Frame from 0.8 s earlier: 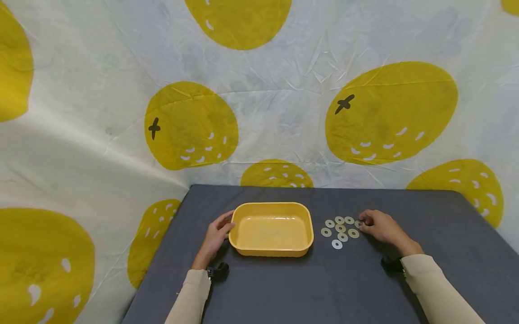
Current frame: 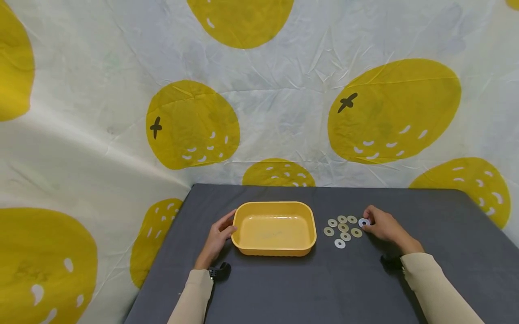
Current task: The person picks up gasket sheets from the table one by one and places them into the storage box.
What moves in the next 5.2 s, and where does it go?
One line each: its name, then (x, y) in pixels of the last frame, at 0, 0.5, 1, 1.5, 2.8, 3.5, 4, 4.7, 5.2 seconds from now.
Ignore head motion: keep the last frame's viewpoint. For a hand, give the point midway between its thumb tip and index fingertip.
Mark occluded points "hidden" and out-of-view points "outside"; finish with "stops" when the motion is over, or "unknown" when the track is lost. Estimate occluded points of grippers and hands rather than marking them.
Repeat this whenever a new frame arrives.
round metal gasket: (364, 222) (365, 223) (365, 218) (353, 209) (296, 207) (275, 209) (260, 211) (250, 216) (247, 217)
right hand: (371, 225) (368, 225) (369, 221) (357, 212) (301, 209) (277, 212) (263, 214) (253, 218) (248, 219)

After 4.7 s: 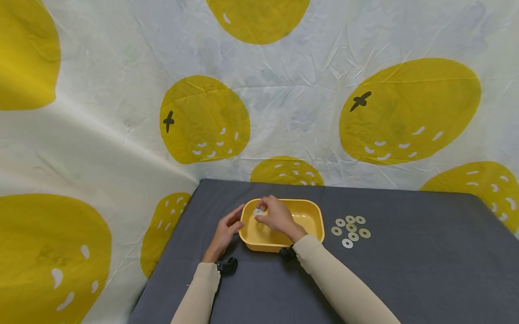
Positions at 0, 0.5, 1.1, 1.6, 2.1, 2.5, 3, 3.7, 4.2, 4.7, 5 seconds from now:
right hand: (261, 215) (256, 215) (256, 215) (256, 215) (265, 207) (299, 206) (356, 206) (368, 219) stops

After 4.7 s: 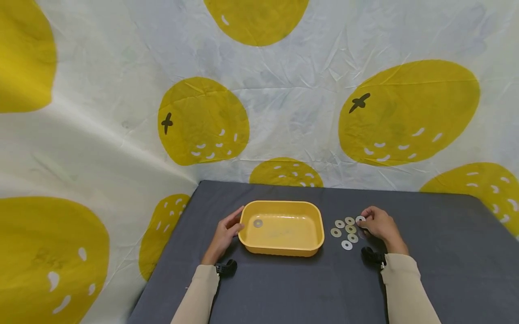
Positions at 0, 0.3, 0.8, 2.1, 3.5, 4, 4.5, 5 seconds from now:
round metal gasket: (360, 220) (363, 220) (365, 217) (353, 202) (321, 205) (306, 208) (289, 208) (276, 212)
right hand: (368, 221) (368, 220) (370, 217) (358, 204) (324, 206) (308, 211) (292, 211) (278, 215)

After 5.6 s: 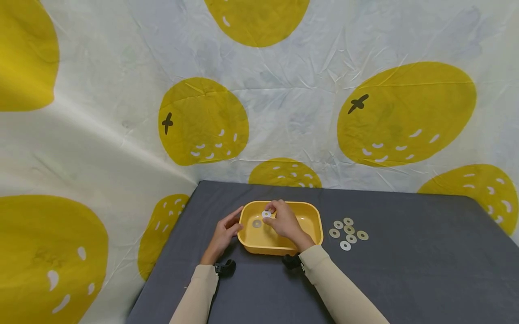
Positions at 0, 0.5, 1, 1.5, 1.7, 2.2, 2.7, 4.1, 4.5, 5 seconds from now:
right hand: (269, 217) (268, 217) (268, 219) (268, 219) (268, 217) (279, 214) (349, 214) (369, 235) stops

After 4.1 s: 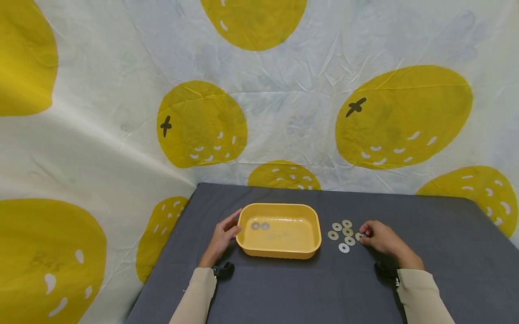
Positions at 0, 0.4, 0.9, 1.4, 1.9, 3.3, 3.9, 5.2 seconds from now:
round metal gasket: (360, 237) (361, 237) (362, 236) (359, 227) (359, 223) (351, 217) (346, 216) (310, 217)
right hand: (367, 238) (367, 239) (363, 238) (362, 230) (363, 227) (355, 218) (351, 219) (314, 219)

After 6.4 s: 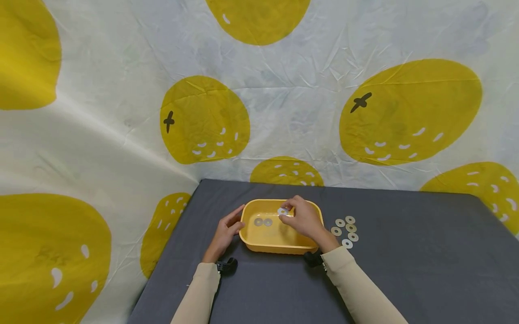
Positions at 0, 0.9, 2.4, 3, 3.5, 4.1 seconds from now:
round metal gasket: (283, 212) (275, 214) (276, 218) (278, 223) stops
right hand: (286, 214) (279, 215) (280, 220) (292, 209) (346, 209) (357, 220)

